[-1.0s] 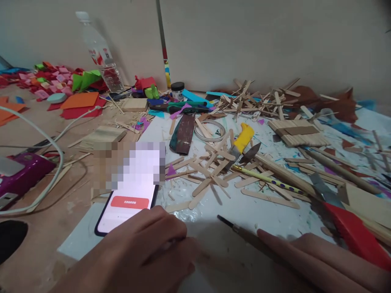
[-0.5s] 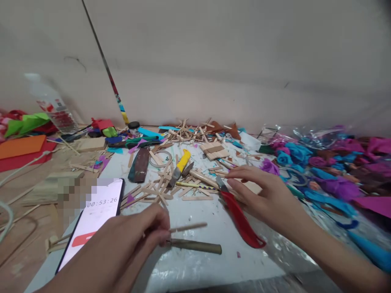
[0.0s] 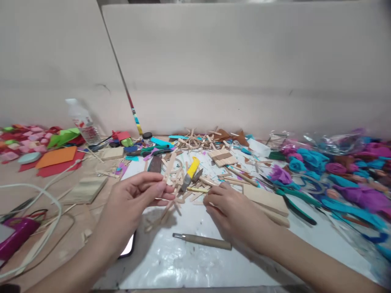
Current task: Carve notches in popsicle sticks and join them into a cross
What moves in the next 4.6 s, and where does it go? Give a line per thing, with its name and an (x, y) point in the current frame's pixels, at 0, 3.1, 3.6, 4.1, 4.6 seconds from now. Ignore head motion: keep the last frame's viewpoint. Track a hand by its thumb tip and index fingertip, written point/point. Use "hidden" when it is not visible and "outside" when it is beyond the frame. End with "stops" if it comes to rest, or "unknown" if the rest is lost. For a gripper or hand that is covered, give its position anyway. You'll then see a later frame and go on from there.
wooden popsicle stick: (159, 221) (191, 200) (199, 208) (202, 211) hidden
left hand: (172, 176)/(166, 181) (178, 214)/(186, 218) (184, 220)/(186, 227) (167, 236)/(181, 236) (167, 228)/(176, 231)

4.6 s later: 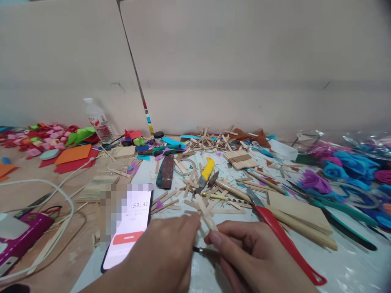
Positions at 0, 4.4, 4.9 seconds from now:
carving tool with olive handle: (209, 253) (219, 260) (232, 235)
wooden popsicle stick: hidden (205, 268) (208, 253)
right hand: (196, 228)/(215, 267) (230, 272)/(230, 272) (239, 239)/(243, 253)

